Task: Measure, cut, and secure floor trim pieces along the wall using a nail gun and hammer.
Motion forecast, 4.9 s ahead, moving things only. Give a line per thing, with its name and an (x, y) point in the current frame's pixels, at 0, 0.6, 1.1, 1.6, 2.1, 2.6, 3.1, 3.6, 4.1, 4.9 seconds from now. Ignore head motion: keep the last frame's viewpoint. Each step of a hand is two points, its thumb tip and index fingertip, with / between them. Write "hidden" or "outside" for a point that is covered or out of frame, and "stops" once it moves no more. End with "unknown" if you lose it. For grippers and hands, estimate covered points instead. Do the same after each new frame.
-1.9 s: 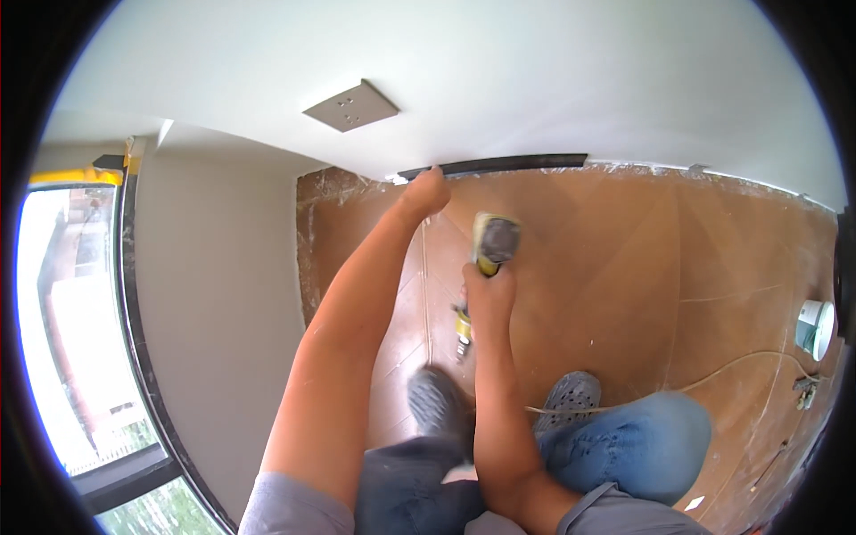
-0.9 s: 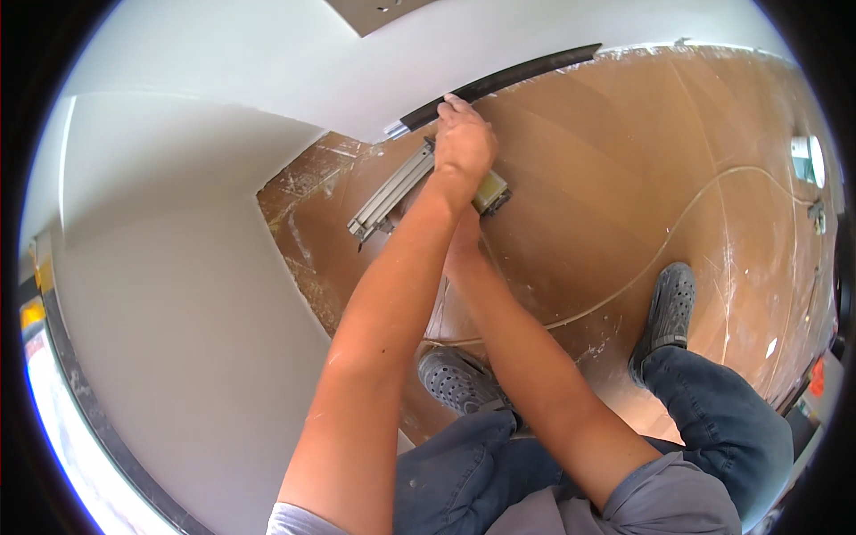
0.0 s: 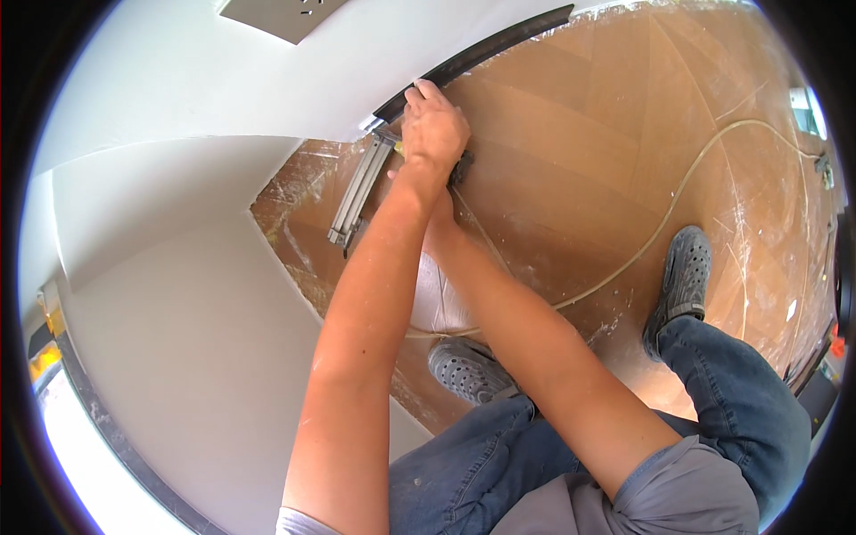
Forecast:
yellow pneumatic nail gun: (388, 174) (387, 173) (386, 174) (386, 173) (385, 172) (385, 172) (384, 172) (385, 174) (384, 175) (557, 223)
left hand: (459, 110)/(417, 86) (452, 116)/(416, 84) (453, 117)/(417, 86) (453, 117)/(417, 85) (455, 118)/(418, 85) (455, 117)/(418, 87) (453, 117)/(418, 86) (451, 115)/(418, 85) (453, 115)/(418, 85) (440, 85)/(434, 84)
right hand: (418, 169)/(405, 163) (424, 163)/(403, 157) (414, 163)/(398, 162) (411, 165)/(409, 159) (406, 170)/(407, 165) (410, 168)/(407, 164) (413, 166)/(407, 163) (410, 169)/(404, 162) (416, 165)/(407, 162) (587, 218)/(563, 203)

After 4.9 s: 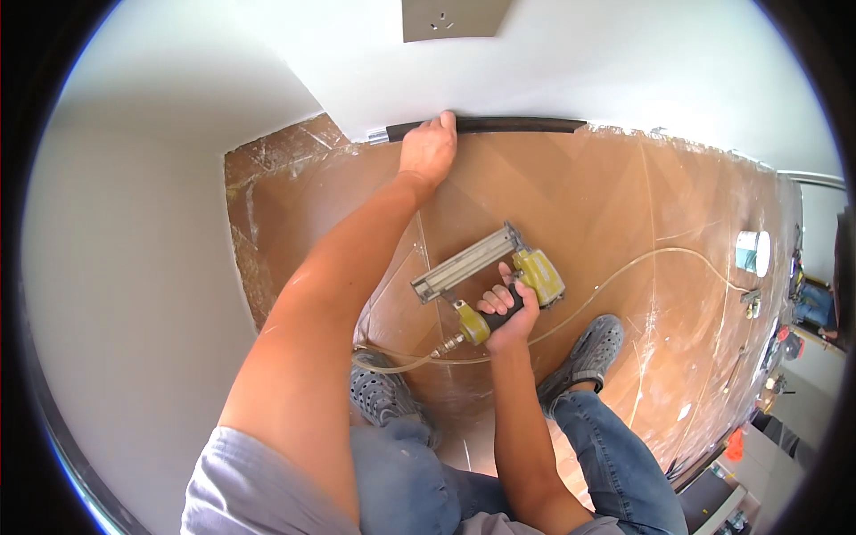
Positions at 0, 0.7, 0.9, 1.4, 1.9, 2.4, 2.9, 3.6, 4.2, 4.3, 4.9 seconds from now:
short black trim piece: (487, 124) (524, 139) (470, 196) (380, 283) stops
yellow pneumatic nail gun: (495, 281) (530, 300) (572, 273) (427, 196) (403, 183) (405, 182) (406, 181) (406, 182) (403, 181) stops
left hand: (449, 130)/(444, 127) (505, 147)/(503, 147) (436, 224)/(435, 222) (364, 195)/(378, 202) (361, 186)/(358, 178) (359, 184)/(358, 176) (360, 181)/(359, 174) (360, 183)/(357, 175) (354, 183)/(355, 175) stops
right hand: (522, 284)/(506, 266) (555, 305)/(538, 276) (594, 269)/(577, 252) (414, 233)/(426, 183) (399, 221)/(402, 176) (406, 214)/(408, 174) (401, 217)/(411, 179) (402, 216)/(410, 178) (404, 212)/(404, 174) (401, 212)/(403, 173) (395, 209)/(402, 183)

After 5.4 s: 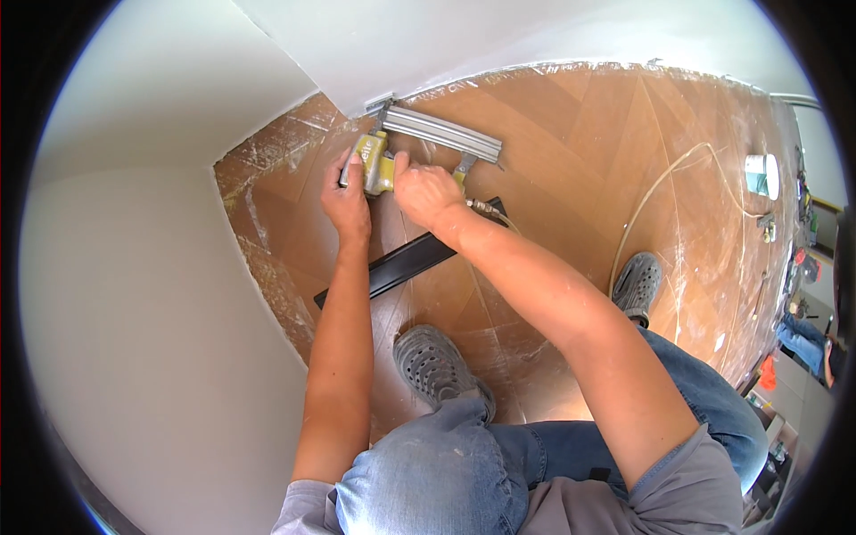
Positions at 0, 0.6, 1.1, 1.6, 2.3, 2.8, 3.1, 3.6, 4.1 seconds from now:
yellow pneumatic nail gun: (407, 152) (405, 155) (405, 165) (406, 157) (406, 157) (405, 157) (407, 159) (420, 154) (467, 149)
left hand: (355, 159)/(352, 152) (352, 164)/(352, 158) (350, 174)/(349, 168) (349, 166)/(351, 159) (351, 166)/(351, 160) (350, 164)/(351, 159) (352, 167)/(352, 161) (359, 174)/(361, 163) (381, 130)/(365, 144)
right hand: (408, 178)/(409, 149) (407, 185)/(407, 151) (410, 194)/(405, 153) (410, 183)/(408, 149) (412, 184)/(408, 151) (411, 183)/(406, 153) (412, 184)/(408, 151) (428, 186)/(422, 144) (480, 185)/(465, 132)

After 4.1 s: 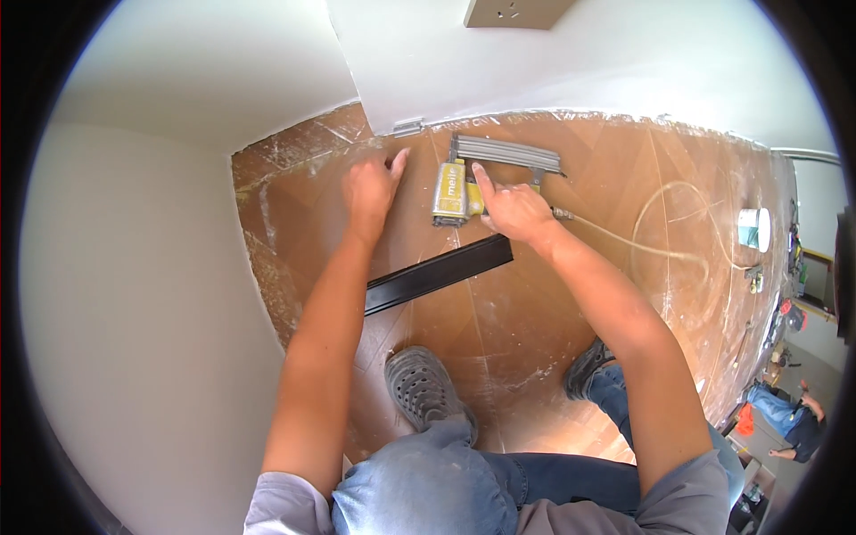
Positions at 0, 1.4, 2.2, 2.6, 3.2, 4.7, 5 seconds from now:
yellow pneumatic nail gun: (481, 182) (646, 368) (625, 290) (621, 292) (640, 297) hidden (701, 304)
left hand: (404, 152)/(385, 163) (403, 142)/(392, 140) (394, 133)/(375, 145) (394, 135)/(376, 137) (410, 225)/(402, 218) (707, 308)/(714, 301) (703, 316)/(707, 309)
right hand: (489, 218)/(483, 165) (644, 399)/(662, 349) (613, 313)/(641, 278) (604, 312)/(621, 290) (632, 332)/(647, 319) (704, 364)/(710, 365) (709, 358)/(721, 359)

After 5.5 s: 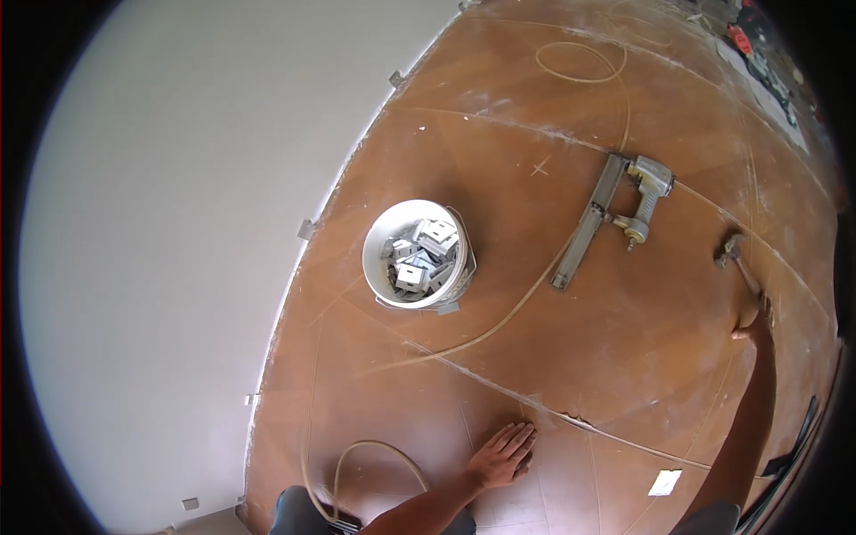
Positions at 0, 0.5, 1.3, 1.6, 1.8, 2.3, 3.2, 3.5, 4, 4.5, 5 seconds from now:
claw hammer: (746, 274) (665, 415) (294, 309) (299, 281) (300, 278) (305, 278) (310, 271) (305, 275) (298, 290) (271, 515) outside
left hand: (528, 461)/(533, 434) (533, 462)/(539, 433) (338, 355)/(330, 336) (331, 354)/(321, 334) (330, 354)/(319, 334) (330, 353)/(318, 334) (331, 353)/(317, 333) (332, 353)/(319, 333) (335, 357)/(323, 336) (336, 347)/(328, 327) outside
right hand: (738, 337)/(764, 290) (666, 435)/(661, 434) (310, 292)/(306, 304) (308, 263)/(302, 273) (305, 260)/(302, 271) (306, 258)/(305, 270) (311, 249)/(309, 261) (308, 254)/(307, 267) (304, 268)/(302, 281) outside outside

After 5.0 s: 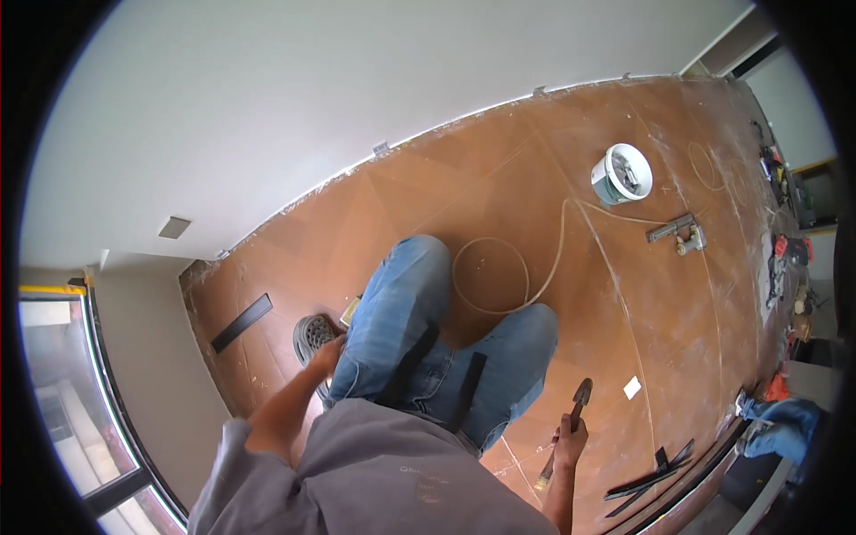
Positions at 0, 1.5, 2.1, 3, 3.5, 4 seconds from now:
claw hammer: (567, 428) (250, 252) stops
left hand: (349, 348)/(349, 335) (218, 295)/(211, 291) unknown
right hand: (567, 419)/(565, 425) (246, 264)/(253, 247) stops

